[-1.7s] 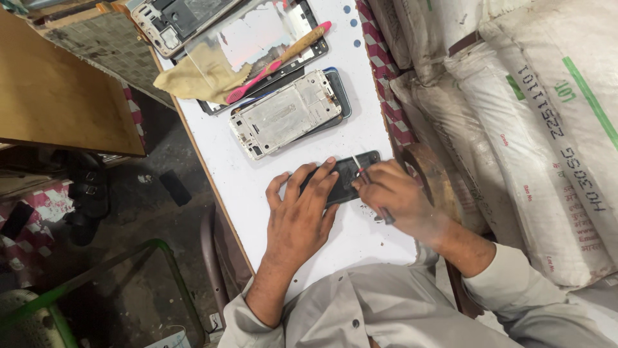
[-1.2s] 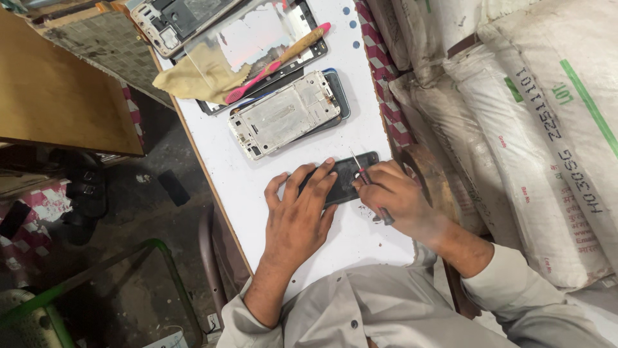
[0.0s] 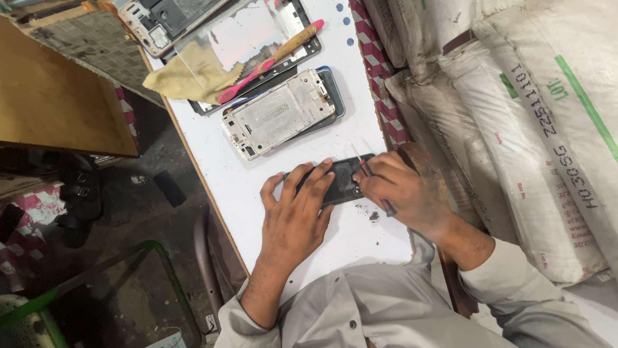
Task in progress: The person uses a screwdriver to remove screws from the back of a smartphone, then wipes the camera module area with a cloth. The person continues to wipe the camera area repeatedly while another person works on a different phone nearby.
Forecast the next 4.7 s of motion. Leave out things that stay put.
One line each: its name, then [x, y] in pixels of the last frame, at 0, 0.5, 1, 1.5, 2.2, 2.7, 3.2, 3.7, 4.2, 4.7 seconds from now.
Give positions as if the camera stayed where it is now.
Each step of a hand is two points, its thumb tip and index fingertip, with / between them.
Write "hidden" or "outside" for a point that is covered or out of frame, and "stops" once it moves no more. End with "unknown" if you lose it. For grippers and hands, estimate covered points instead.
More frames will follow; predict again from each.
right hand: [357, 190]/[369, 195] [357, 192]/[364, 191] [356, 192]/[364, 192] [361, 190]/[366, 189] [359, 187]/[364, 187] [357, 192]/[363, 194] [355, 195]/[362, 197] [356, 186]/[364, 191] [360, 179]/[367, 183] [354, 184]/[359, 186]

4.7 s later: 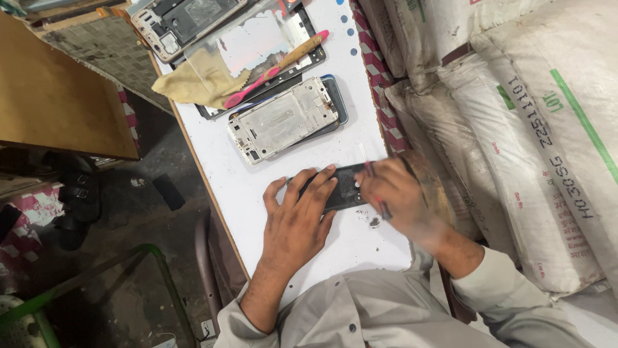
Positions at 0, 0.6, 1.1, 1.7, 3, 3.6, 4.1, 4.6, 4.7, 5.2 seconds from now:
red and black screwdriver: [375, 183] [373, 182] [371, 178] [370, 176] [371, 177] [372, 185] [365, 193] [366, 195] [368, 188] [369, 182]
right hand: [357, 188]/[363, 191] [358, 182]/[364, 186] [359, 183]/[358, 179] [359, 185]/[355, 175] [366, 186]/[357, 178] [366, 197]/[361, 190] [366, 203]/[356, 195] [360, 204]/[356, 195] [368, 197]/[357, 191] [368, 192]/[359, 186]

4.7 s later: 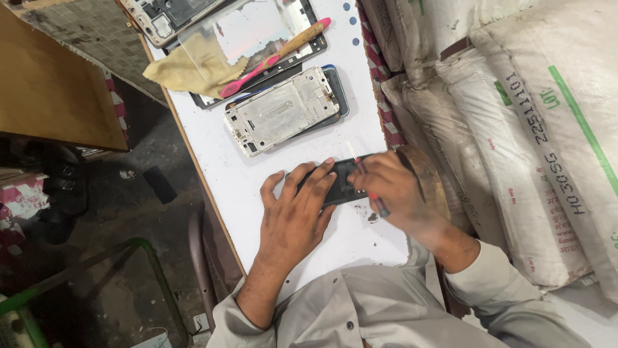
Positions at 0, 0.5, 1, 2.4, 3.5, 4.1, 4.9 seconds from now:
red and black screwdriver: [367, 181] [368, 175] [365, 166] [367, 181] [422, 168] stops
left hand: [334, 208]/[331, 176] [333, 208]/[331, 175] [331, 211]/[330, 176] [331, 212]/[330, 175] [353, 190]/[357, 183] [304, 196]/[303, 199] [356, 195]/[356, 187]
right hand: [366, 190]/[356, 183] [366, 185]/[357, 178] [362, 180]/[356, 174] [362, 197]/[357, 185] [397, 174]/[408, 169] stops

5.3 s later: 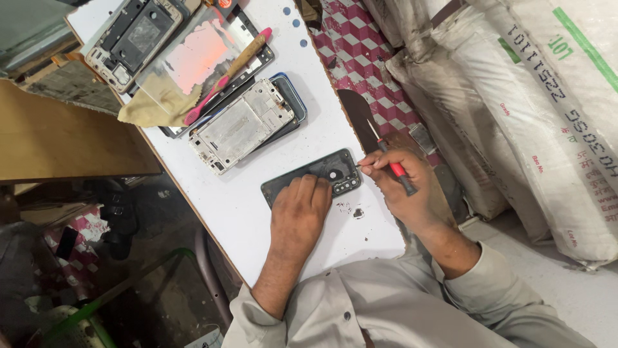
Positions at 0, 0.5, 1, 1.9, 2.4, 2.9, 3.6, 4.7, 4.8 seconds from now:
red and black screwdriver: [392, 161] [393, 159] [394, 162] [393, 161] [391, 161] [389, 160] [397, 153] [360, 197] [360, 197]
small thin metal blade: [359, 166] [360, 164] [362, 165] [361, 165] [360, 166] [358, 164] [364, 157] [332, 220] [332, 220]
left hand: [328, 189]/[323, 185] [265, 197]/[267, 204] [310, 205]/[305, 196] [234, 207]/[207, 201] [328, 204]/[332, 195] [332, 204]/[322, 195] [191, 207]/[185, 220] [330, 225]/[326, 225] [331, 227]/[324, 226]
right hand: [367, 169]/[376, 165] [369, 168]/[377, 163] [369, 169]/[379, 165] [367, 170]/[375, 166] [367, 171]/[376, 165] [366, 168]/[374, 164] [373, 162]/[384, 155] [344, 220]/[350, 207] [342, 221]/[349, 209]

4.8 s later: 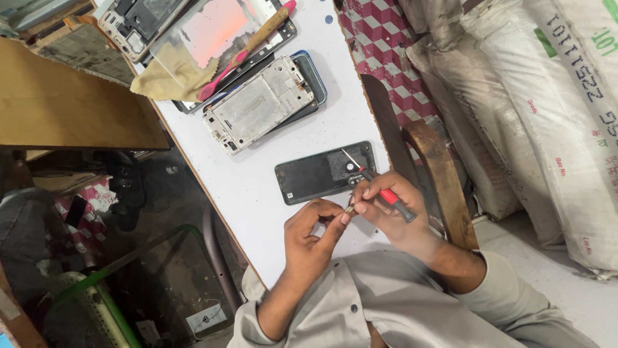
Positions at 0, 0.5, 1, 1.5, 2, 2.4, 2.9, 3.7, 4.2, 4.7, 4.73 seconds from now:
green phone back cover with black inside: [325, 173] [325, 173] [332, 171] [334, 185] [321, 186] [251, 203] [388, 200] [290, 168] [312, 180] stops
red and black screwdriver: [380, 188] [375, 200] [411, 158] [406, 171] [413, 161] [416, 159] [462, 143] [403, 164] [391, 174] [376, 185] [376, 185]
small thin metal blade: [350, 209] [351, 214] [381, 158] hidden hidden hidden hidden hidden hidden [352, 184] [353, 184]
left hand: [348, 216]/[341, 214] [349, 223]/[345, 216] [315, 207]/[283, 166] [308, 203]/[307, 197] [285, 205]/[292, 197] [239, 227]/[236, 223] [368, 216]/[363, 210] [317, 205]/[299, 163] [311, 193]/[323, 171] [303, 190]/[324, 164] [300, 191]/[323, 164]
right hand: [360, 211]/[368, 198] [357, 220]/[359, 210] [390, 159]/[392, 155] [383, 176]/[386, 168] [394, 167]/[394, 159] [393, 161]/[394, 157] [446, 136]/[449, 131] [382, 162]/[381, 150] [370, 174]/[370, 165] [359, 197]/[357, 186] [359, 196]/[357, 185]

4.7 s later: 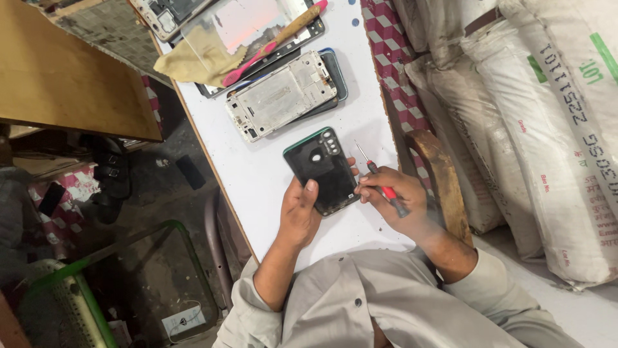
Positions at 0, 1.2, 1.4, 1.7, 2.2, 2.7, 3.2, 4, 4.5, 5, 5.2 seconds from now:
green phone back cover with black inside: [323, 172] [325, 180] [328, 178] [328, 176] [326, 179] [333, 188] [333, 183] stops
red and black screwdriver: [381, 182] [369, 183] [372, 176] [373, 174] [380, 184] [380, 169] [365, 174] [278, 210] [235, 168] [264, 166] [264, 166]
small thin metal blade: [359, 180] [348, 172] [345, 171] [349, 169] [352, 182] hidden hidden hidden hidden hidden hidden
left hand: [313, 180]/[334, 158] [298, 192]/[329, 148] [306, 187]/[334, 150] [322, 180]/[336, 152] [318, 182]/[342, 163] [343, 188]/[324, 171] [335, 183]/[298, 151] [266, 192]/[265, 188] [228, 137]/[204, 129] [227, 179]/[223, 187] [272, 251]/[264, 260]
right hand: [364, 192]/[364, 181] [343, 183]/[348, 174] [345, 177]/[353, 171] [350, 174]/[355, 168] [354, 182]/[359, 182] [366, 174]/[365, 165] [358, 182]/[350, 172] [331, 230]/[314, 230] [335, 204]/[325, 202] [349, 192]/[335, 191] [358, 179]/[351, 171]

